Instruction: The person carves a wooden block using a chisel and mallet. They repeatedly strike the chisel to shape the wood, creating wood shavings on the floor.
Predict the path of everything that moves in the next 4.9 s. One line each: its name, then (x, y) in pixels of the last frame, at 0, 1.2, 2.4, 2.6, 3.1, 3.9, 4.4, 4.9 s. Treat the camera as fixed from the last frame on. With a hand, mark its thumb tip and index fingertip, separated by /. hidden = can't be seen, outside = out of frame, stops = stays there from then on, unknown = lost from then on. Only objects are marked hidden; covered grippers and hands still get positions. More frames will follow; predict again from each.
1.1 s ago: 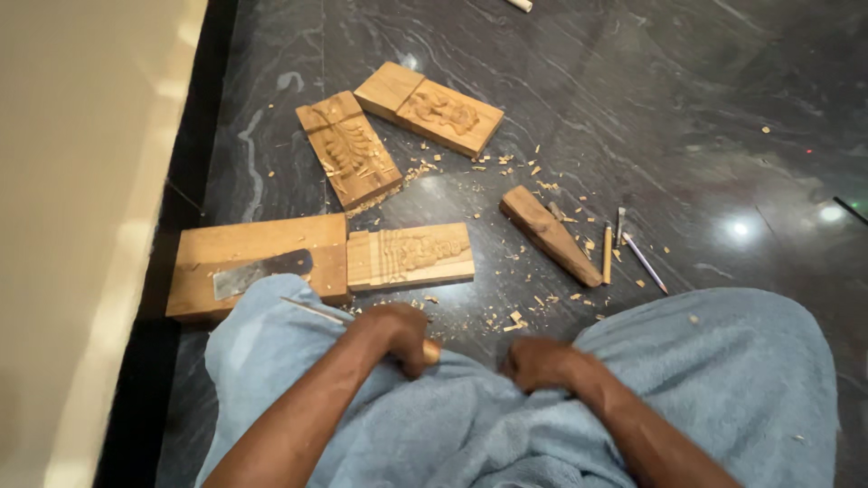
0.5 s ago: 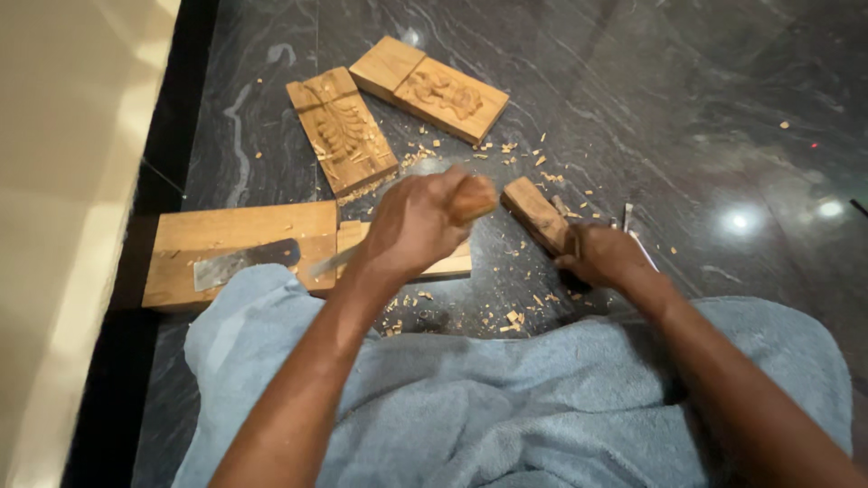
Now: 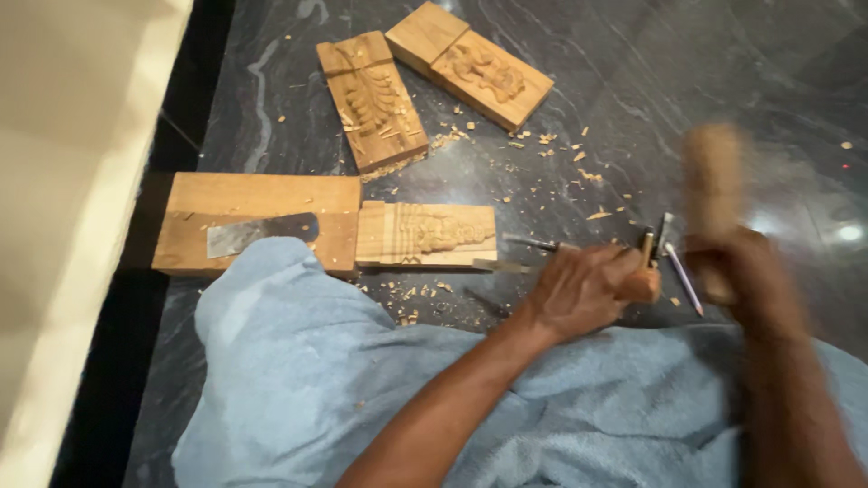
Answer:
wooden-handled flat chisel: (567, 274) (558, 255) (549, 255) (546, 255) (580, 263) (539, 254) (548, 250) (540, 248)
wooden club mallet: (715, 210) (762, 265) (695, 275) (681, 276) (745, 269) (683, 263) (729, 263) (729, 255)
left hand: (627, 289)/(637, 261) (604, 260)/(609, 246) (599, 260)/(602, 248) (607, 257)/(609, 245) (638, 276)/(660, 257) (589, 258)/(596, 245) (614, 254)/(627, 250) (591, 247)/(604, 233)
right hand: (696, 240)/(691, 241) (703, 307)/(747, 271) (661, 311)/(685, 268) (654, 311)/(671, 272) (694, 283)/(735, 261) (646, 300)/(676, 263) (680, 288)/(716, 269) (678, 287)/(726, 258)

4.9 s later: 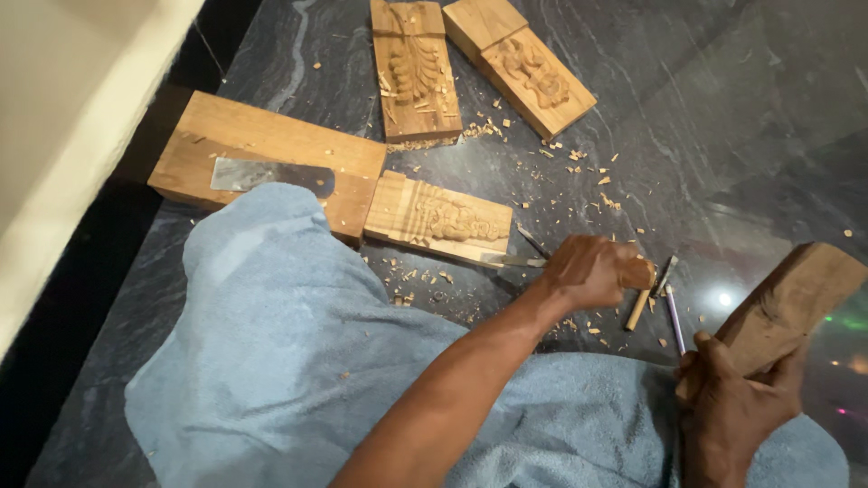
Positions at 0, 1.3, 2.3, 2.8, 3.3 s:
wooden-handled flat chisel: (568, 266) (549, 262) (552, 248) (562, 264) (559, 261)
wooden club mallet: (770, 320) (694, 298) (677, 289) (708, 285) (744, 297)
left hand: (620, 278)/(637, 267) (601, 291)/(621, 270) (601, 257)/(607, 245) (617, 284)/(645, 282) (611, 270)/(627, 261)
right hand: (706, 338)/(760, 320) (652, 330)/(676, 305) (638, 322)/(653, 298) (657, 309)/(692, 291) (681, 314)/(723, 306)

